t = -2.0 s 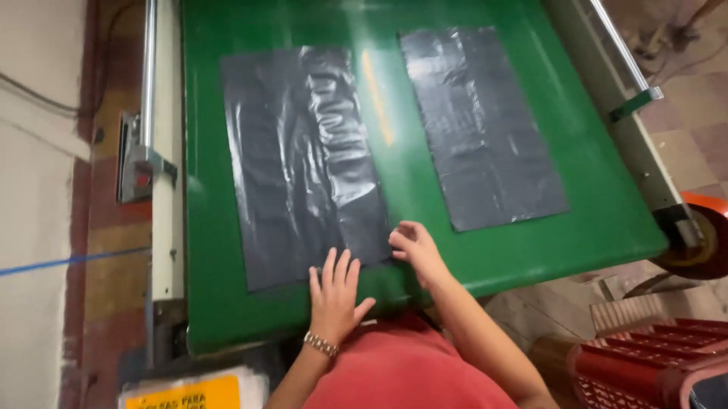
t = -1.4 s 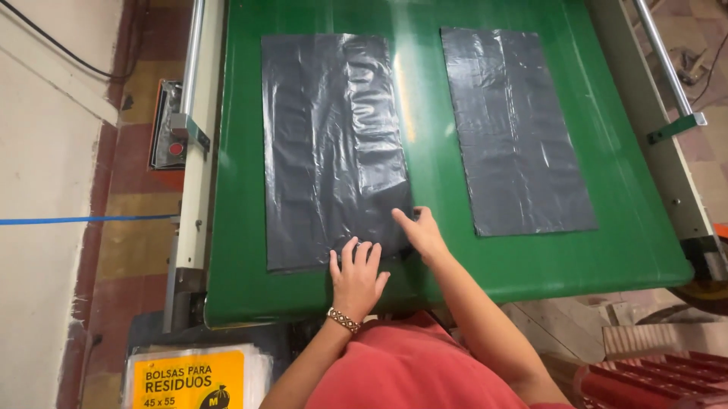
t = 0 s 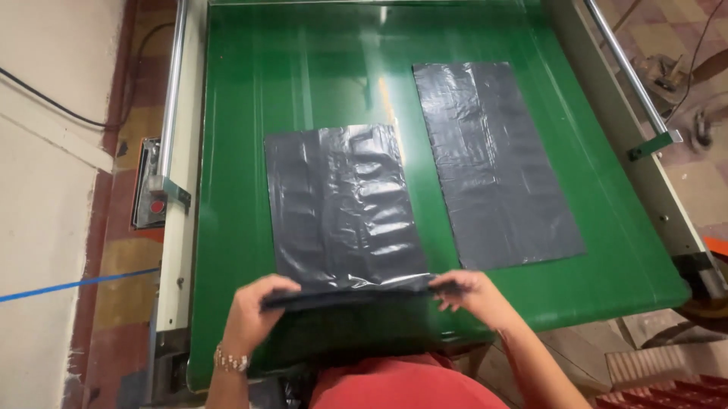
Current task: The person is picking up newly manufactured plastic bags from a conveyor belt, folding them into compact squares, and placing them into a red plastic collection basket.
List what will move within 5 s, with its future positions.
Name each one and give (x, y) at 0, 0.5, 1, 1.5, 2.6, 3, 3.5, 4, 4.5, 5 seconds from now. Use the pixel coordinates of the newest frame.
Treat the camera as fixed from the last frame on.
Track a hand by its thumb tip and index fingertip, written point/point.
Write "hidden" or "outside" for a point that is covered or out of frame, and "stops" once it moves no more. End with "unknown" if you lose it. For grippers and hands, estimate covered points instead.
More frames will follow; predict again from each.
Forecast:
black plastic bag: (345, 233) (345, 184) (342, 186) (333, 191) (340, 211) (354, 223) (362, 220) (328, 234) stops
black plastic bag: (495, 162) (495, 162) (495, 162) (495, 162) (495, 162) (495, 162) (495, 162) (495, 162) (502, 157) (514, 208)
left hand: (290, 295)/(296, 286) (287, 146)/(279, 147) (288, 147)/(277, 140) (254, 172)/(290, 178) (310, 249)/(296, 215) (328, 269)/(322, 267) (337, 216)/(323, 222) (422, 251)/(417, 225) (496, 275)/(490, 248) (467, 254)/(467, 249)
right hand: (442, 290)/(431, 281) (388, 142)/(394, 142) (372, 140)/(377, 123) (390, 192)/(390, 188) (373, 206)/(390, 173) (336, 281)/(328, 255) (379, 228)/(379, 234) (562, 235)/(587, 235) (584, 220)/(596, 205) (610, 276)/(583, 253)

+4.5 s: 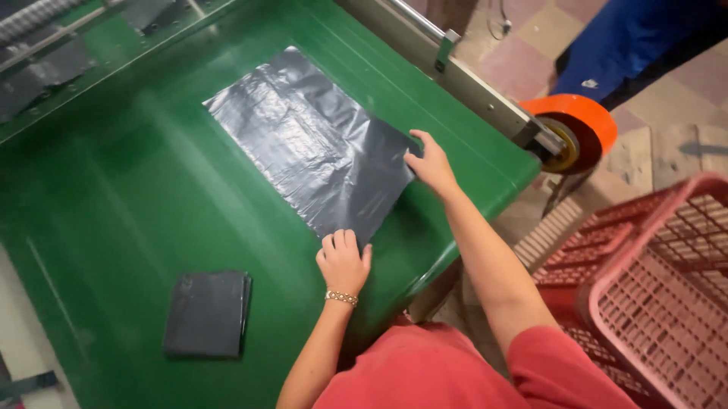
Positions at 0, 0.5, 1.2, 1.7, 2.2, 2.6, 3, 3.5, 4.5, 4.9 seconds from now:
black plastic bag: (313, 148) (327, 203) (325, 199) (325, 201) (318, 216) (326, 216) (325, 220) (332, 224) (344, 226) (350, 228)
left hand: (369, 254)/(349, 235) (301, 274)/(299, 269) (248, 184)/(240, 190) (300, 192)/(296, 188) (231, 228)/(262, 216) (284, 226)/(259, 215) (324, 241)/(294, 216) (324, 275)/(319, 274) (313, 233)/(306, 234) (324, 230)/(310, 229)
right hand: (407, 163)/(410, 143) (422, 217)/(405, 203) (337, 133)/(342, 128) (326, 138)/(329, 125) (370, 199)/(363, 198) (356, 216)/(355, 207) (324, 217)/(325, 181) (337, 278)/(315, 256) (368, 228)/(376, 195) (354, 222)/(356, 186)

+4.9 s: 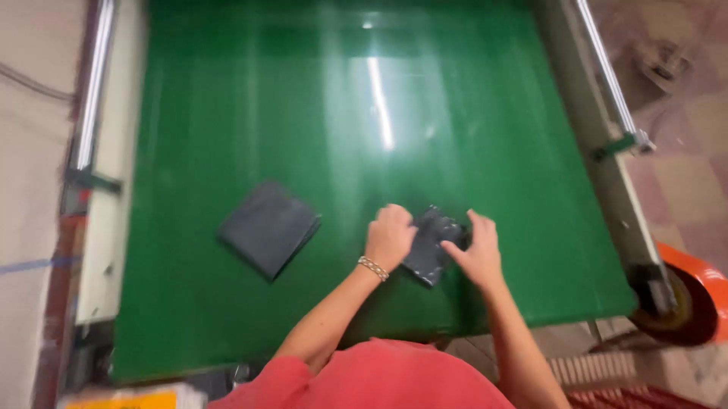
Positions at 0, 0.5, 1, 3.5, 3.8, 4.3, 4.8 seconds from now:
black plastic bag: (268, 229) (268, 229) (272, 234) outside outside hidden hidden
black plastic bag: (432, 244) (273, 225) (264, 229) outside outside hidden hidden
left hand: (412, 231)/(402, 222) (250, 206)/(238, 204) (252, 206)/(237, 205) outside outside outside (265, 386)/(267, 372)
right hand: (445, 244)/(467, 213) (304, 222)/(299, 198) (283, 236)/(276, 216) outside outside outside (300, 276)/(302, 251)

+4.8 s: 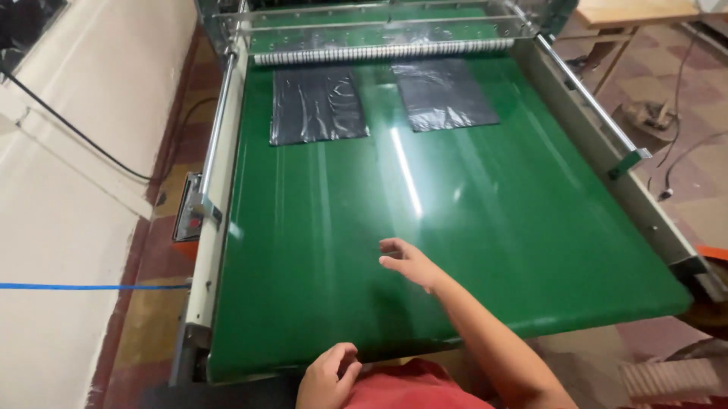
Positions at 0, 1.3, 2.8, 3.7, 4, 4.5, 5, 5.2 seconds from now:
black plastic bag: (317, 102) (320, 211) (344, 225) (347, 233) (346, 228) (341, 247) (342, 251) (345, 252)
left hand: (357, 363)/(357, 353) (380, 332)/(365, 301) (291, 183)/(290, 181) (328, 193)/(325, 195) (298, 193)/(318, 203) (286, 228)/(289, 228) (352, 242)/(343, 218) (341, 254)/(322, 228)
right hand: (383, 261)/(380, 246) (375, 270)/(392, 270) (387, 191)/(395, 193) (373, 177)/(376, 170) (371, 180)/(372, 172) (394, 244)/(390, 242) (331, 244)/(335, 213) (346, 246)/(358, 213)

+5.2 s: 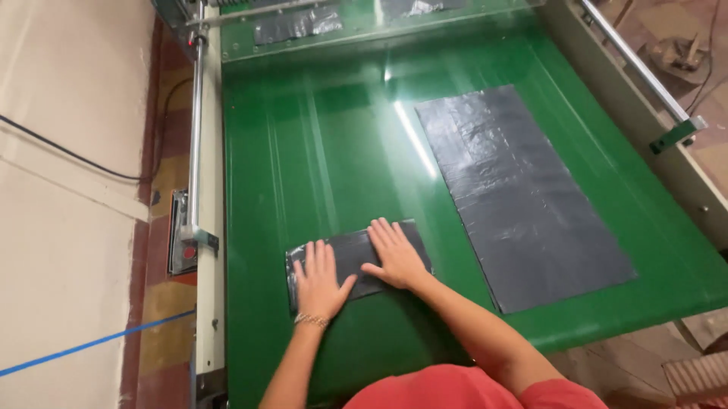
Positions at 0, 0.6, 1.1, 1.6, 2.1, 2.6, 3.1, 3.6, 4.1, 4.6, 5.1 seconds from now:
black plastic bag: (357, 264) (367, 272) (373, 265) (341, 276) stops
black plastic bag: (520, 195) (520, 195) (520, 195) (520, 195) (510, 188) (536, 188) (509, 214) (485, 196) (478, 196) (486, 206) (497, 211)
left hand: (355, 278)/(330, 249) (352, 319)/(351, 322) (346, 264)/(340, 262) (480, 300)/(477, 272) (550, 325)/(530, 285) (506, 290)/(507, 280) (467, 202)/(455, 194) (433, 151)/(422, 148) (470, 163)/(464, 164) (416, 183)/(442, 188) (494, 205)/(483, 179)
right hand: (359, 269)/(369, 229) (365, 328)/(350, 313) (394, 275)/(392, 274) (598, 259)/(635, 255) (597, 261)/(611, 260) (636, 231)/(642, 203) (581, 212)/(578, 196) (526, 141)/(533, 138) (505, 148)/(509, 137) (553, 219)/(550, 211) (488, 201)/(493, 178)

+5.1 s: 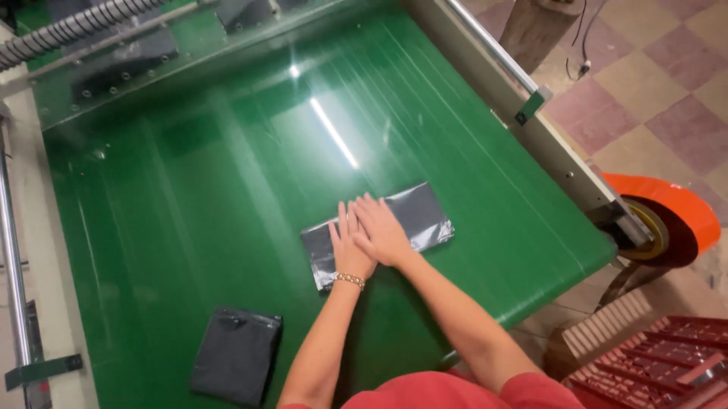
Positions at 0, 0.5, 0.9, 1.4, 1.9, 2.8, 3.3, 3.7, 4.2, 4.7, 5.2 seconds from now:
black plastic bag: (237, 356) (237, 356) (237, 356) (237, 356) (237, 356) (254, 370) (266, 380) outside outside (668, 370) (699, 385)
black plastic bag: (379, 235) (378, 233) (385, 261) (394, 243) (353, 298) (229, 353) (259, 381) outside outside (679, 369) (702, 379)
left hand: (370, 232)/(352, 209) (344, 281)/(341, 278) (372, 258)/(379, 276) (371, 236)/(359, 237) (331, 294)/(321, 284) (218, 334)/(201, 339) (250, 363)/(241, 355) outside/(399, 381) outside outside outside
right hand: (358, 235)/(360, 207) (380, 263)/(375, 231) (395, 301)/(389, 297) (420, 246)/(418, 249) (372, 272)/(353, 255) outside/(216, 406) (259, 396)/(248, 344) outside outside (712, 384)/(711, 382) (667, 367)/(692, 343)

